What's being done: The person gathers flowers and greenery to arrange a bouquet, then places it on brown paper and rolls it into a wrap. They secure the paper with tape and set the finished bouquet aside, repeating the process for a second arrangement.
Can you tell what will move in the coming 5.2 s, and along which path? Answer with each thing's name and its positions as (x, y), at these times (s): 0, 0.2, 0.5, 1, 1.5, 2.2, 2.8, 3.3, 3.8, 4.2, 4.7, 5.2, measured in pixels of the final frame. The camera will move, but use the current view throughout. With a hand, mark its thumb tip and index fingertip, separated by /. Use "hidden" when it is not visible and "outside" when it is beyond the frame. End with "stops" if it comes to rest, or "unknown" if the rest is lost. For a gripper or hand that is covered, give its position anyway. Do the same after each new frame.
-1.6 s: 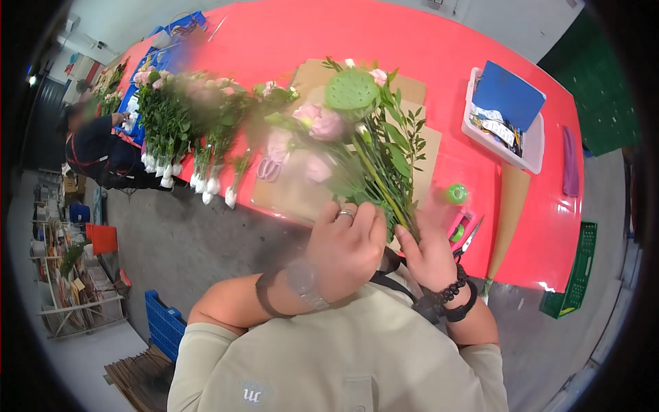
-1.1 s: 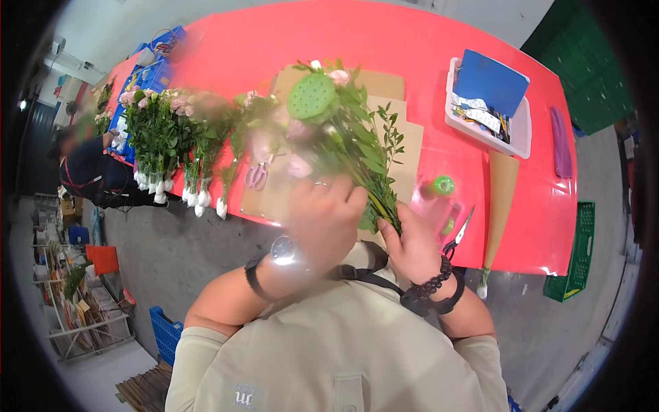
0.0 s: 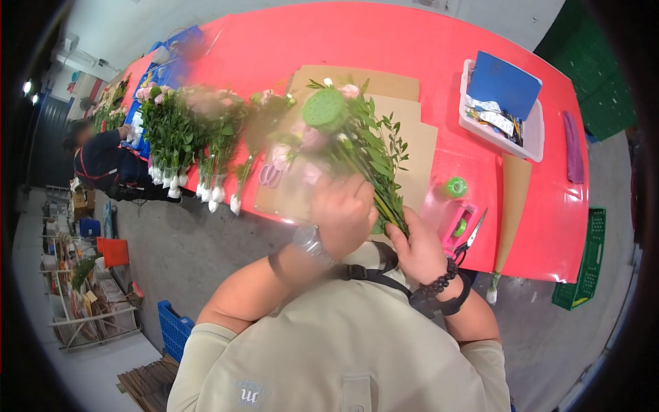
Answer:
pink rose bouquet with lotus pod: (350, 152) (351, 152) (355, 151) (377, 177) (439, 265) (462, 343) (455, 226) (311, 168) (316, 181) (333, 181) (342, 174) (335, 177)
brown wrapping paper sheet: (410, 170) (410, 170) (410, 170) (410, 170) (410, 170) (410, 170) (410, 170) (304, 173) (305, 164) (338, 181) (334, 150) (322, 143)
left hand: (366, 201)/(367, 199) (366, 201)/(367, 199) (367, 199)/(368, 198) (346, 168)/(347, 164) (338, 198)/(338, 197) (364, 240)/(376, 214) (328, 225)/(333, 218) (321, 224)/(323, 217) (297, 202)/(299, 196) (318, 172)/(315, 171) (332, 151)/(325, 153) (304, 180)/(323, 146)
right hand: (391, 228)/(393, 212) (391, 228)/(392, 214) (392, 227)/(393, 214) (402, 243)/(404, 229) (413, 321)/(420, 305) (411, 381)/(414, 360) (426, 276)/(449, 237) (349, 193)/(345, 179) (356, 206)/(356, 192) (405, 174)/(408, 172) (355, 205)/(369, 178) (363, 201)/(371, 182)

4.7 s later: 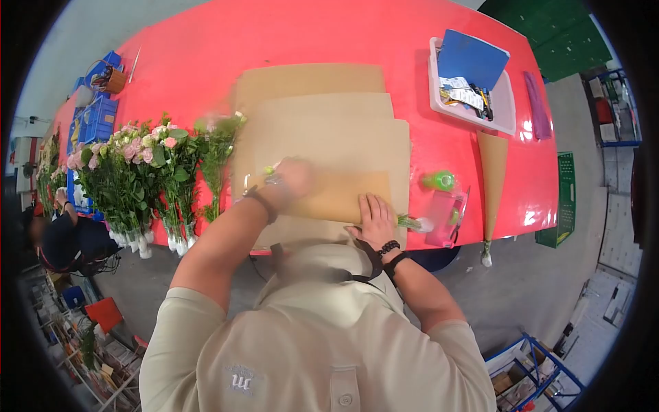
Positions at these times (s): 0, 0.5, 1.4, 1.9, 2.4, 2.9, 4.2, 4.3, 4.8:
pink rose bouquet with lotus pod: (329, 198) (325, 204) (324, 197) (305, 184) (315, 197) (336, 192) (344, 214) (346, 215) (365, 230)
brown wrapping paper sheet: (335, 196) (321, 204) (317, 198) (302, 176) (305, 195) (321, 189) (334, 213) (335, 214) (342, 225)
strip of clear tape: hidden hidden hidden hidden hidden hidden (453, 246) (439, 255) (420, 237)
left hand: (313, 176)/(304, 178) (296, 222)/(303, 175) (302, 200)/(294, 180) (319, 203)/(326, 187) (337, 220)/(340, 202) (351, 211)/(348, 177) (344, 227)/(354, 202) (347, 229)/(356, 203) (381, 240)/(391, 219)
right hand: (351, 225)/(361, 197) (357, 218)/(361, 197) (351, 217)/(361, 193) (350, 213)/(359, 185) (361, 215)/(369, 198) (372, 185)/(389, 180) (453, 249)/(453, 248) (440, 258)/(436, 261) (418, 236)/(422, 227)

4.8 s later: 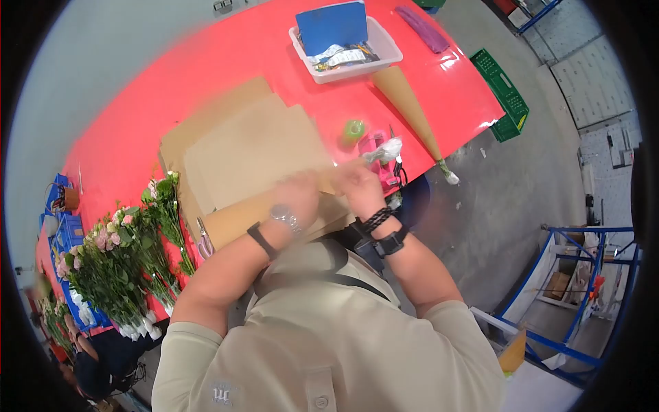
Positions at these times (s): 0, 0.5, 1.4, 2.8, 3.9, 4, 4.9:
pink rose bouquet with lotus pod: (288, 198) (337, 185) (428, 99) stops
brown wrapping paper sheet: (270, 206) (326, 190) (425, 94) stops
pink bouquet with carnation and greenery: hidden hidden hidden (95, 284) (99, 297) (108, 286) (309, 81)
left hand: (312, 201)/(307, 178) (346, 197)/(334, 177) (302, 307)/(290, 310) (110, 313)/(106, 314) (137, 337)/(130, 329) (154, 330)/(150, 322) (252, 212)/(247, 195)
right hand: (335, 176)/(338, 169) (376, 194)/(376, 164) (440, 134)/(447, 128) (389, 231)/(399, 215) (304, 200)/(302, 187) (272, 216)/(268, 202) (282, 199)/(267, 179)

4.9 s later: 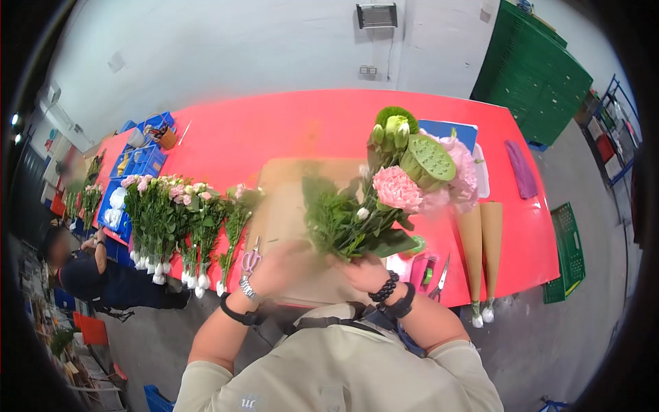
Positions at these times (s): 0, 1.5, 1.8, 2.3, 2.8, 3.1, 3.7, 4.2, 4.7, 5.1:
pink bouquet with carnation and greenery: (391, 196) (322, 249) (321, 251) (314, 258) (312, 261) (313, 264) (313, 268) (312, 270) (314, 267) (329, 253)
left hand: (303, 261)/(307, 248) (296, 278)/(309, 261) (295, 275)/(304, 263) (284, 286)/(291, 274) (282, 286)/(287, 272) (287, 295)/(288, 266) (275, 280)/(281, 262) (281, 285)/(273, 265) (279, 288)/(268, 268) (275, 285)/(249, 251)
right hand: (327, 266)/(326, 247) (383, 294)/(379, 270) (382, 297)/(381, 272) (382, 302)/(378, 277) (380, 305)/(375, 280) (380, 306)/(376, 281) (379, 309)/(373, 282) (382, 307)/(372, 283) (381, 306)/(374, 280) (388, 295)/(387, 270)

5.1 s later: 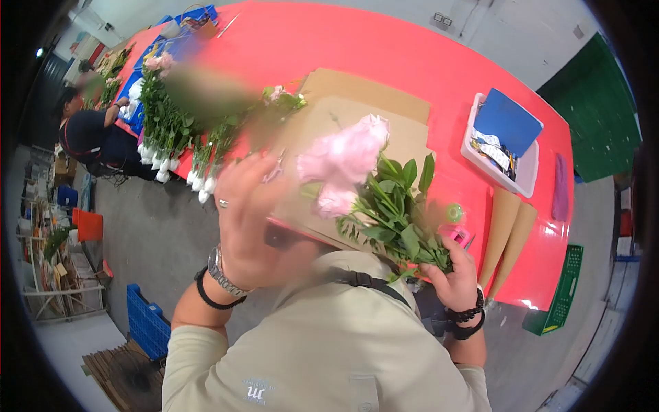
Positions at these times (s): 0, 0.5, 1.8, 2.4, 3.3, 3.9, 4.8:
pink bouquet with carnation and greenery: (376, 196) (401, 198) (331, 183) (346, 192) (355, 187) (362, 180) (354, 203)
brown wrapping paper sheet: (345, 196) (345, 196) (328, 191) (343, 199) (359, 173) (359, 162) (347, 191)
left hand: (314, 232)/(290, 174) (333, 241)/(341, 226) (335, 241)/(339, 235) (334, 204)/(333, 200) (337, 189)/(342, 164) (359, 181)/(365, 160) (356, 218)/(362, 196)
right hand: (425, 269)/(435, 240) (433, 264)/(443, 240) (354, 206)/(348, 192) (383, 210)/(386, 194) (373, 212)/(388, 194) (373, 204)/(394, 191) (379, 215)/(391, 210)

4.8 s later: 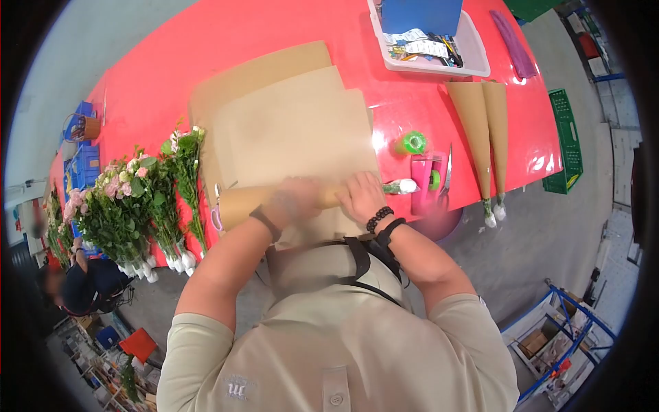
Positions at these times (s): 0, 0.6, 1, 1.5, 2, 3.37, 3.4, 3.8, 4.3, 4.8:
pink bouquet with carnation and greenery: (307, 198) (315, 195) (317, 204) (327, 208) (371, 206) (447, 133) (446, 131) (443, 141) stops
brown wrapping paper sheet: (288, 201) (293, 196) (301, 206) (310, 210) (338, 210) (443, 122) (442, 119) (438, 123) stops
pale rose bouquet with greenery: hidden hidden hidden hidden hidden hidden hidden (97, 238) (89, 232) (78, 255)
strip of clear tape: hidden hidden (436, 195) (429, 221) (423, 195) hidden hidden hidden hidden hidden
left hand: (317, 213)/(310, 186) (333, 205)/(319, 171) (320, 212)/(324, 190) (329, 222)/(328, 191) (386, 206)/(389, 186) (222, 264)/(216, 261) (215, 267)/(211, 266) (148, 278)/(151, 277) (102, 246)/(102, 244) (101, 271)/(98, 268)
right hand: (337, 196)/(346, 183) (345, 189)/(348, 181) (434, 198)/(435, 194) (430, 225)/(429, 229) (421, 193)/(426, 180) (451, 178)/(464, 163) (451, 178)/(464, 163) (488, 203)/(494, 204) (403, 305)/(414, 306) (368, 296)/(385, 291)

